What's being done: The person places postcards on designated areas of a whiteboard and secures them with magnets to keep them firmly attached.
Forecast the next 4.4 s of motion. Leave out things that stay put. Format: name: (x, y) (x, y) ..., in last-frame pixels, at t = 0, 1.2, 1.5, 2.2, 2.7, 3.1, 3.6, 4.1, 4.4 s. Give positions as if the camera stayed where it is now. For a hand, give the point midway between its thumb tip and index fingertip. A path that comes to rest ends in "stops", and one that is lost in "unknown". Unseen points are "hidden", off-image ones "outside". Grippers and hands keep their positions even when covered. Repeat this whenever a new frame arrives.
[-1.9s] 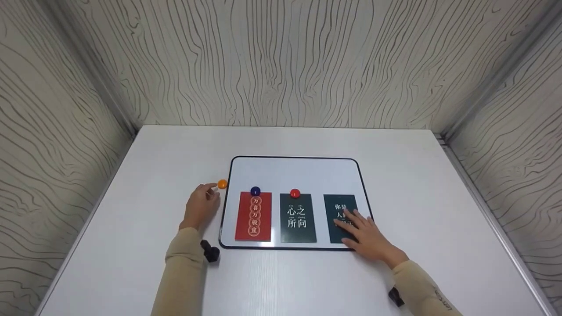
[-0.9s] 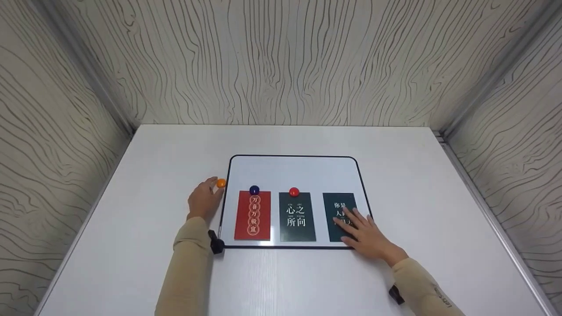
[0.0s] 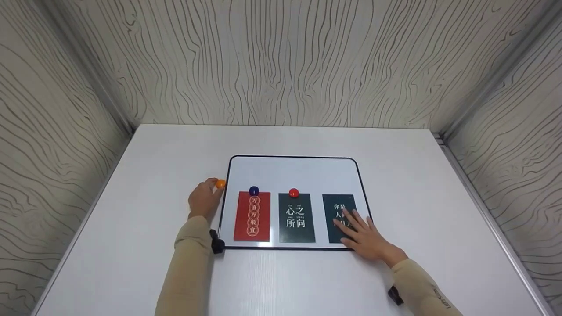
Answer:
orange round magnet: (220, 183) (218, 183) (217, 182) (225, 178) (234, 178) (238, 179) (245, 178) (255, 179) (260, 181)
left hand: (229, 191) (227, 190) (226, 190) (233, 187) (240, 187) (245, 189) (252, 187) (260, 188) (267, 190)

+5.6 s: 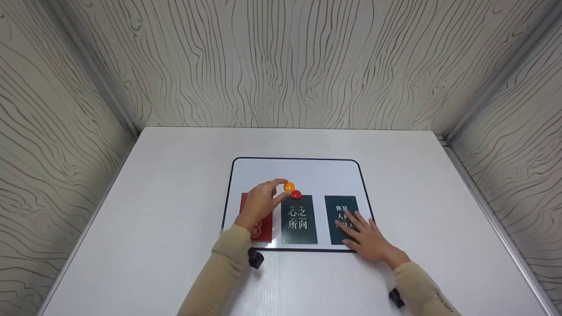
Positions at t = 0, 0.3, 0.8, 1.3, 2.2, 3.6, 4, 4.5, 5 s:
orange round magnet: (289, 187) (293, 187) (298, 186) (307, 186) (322, 192) (335, 196) stops
left hand: (295, 196) (298, 196) (304, 194) (313, 194) (327, 200) (343, 203) stops

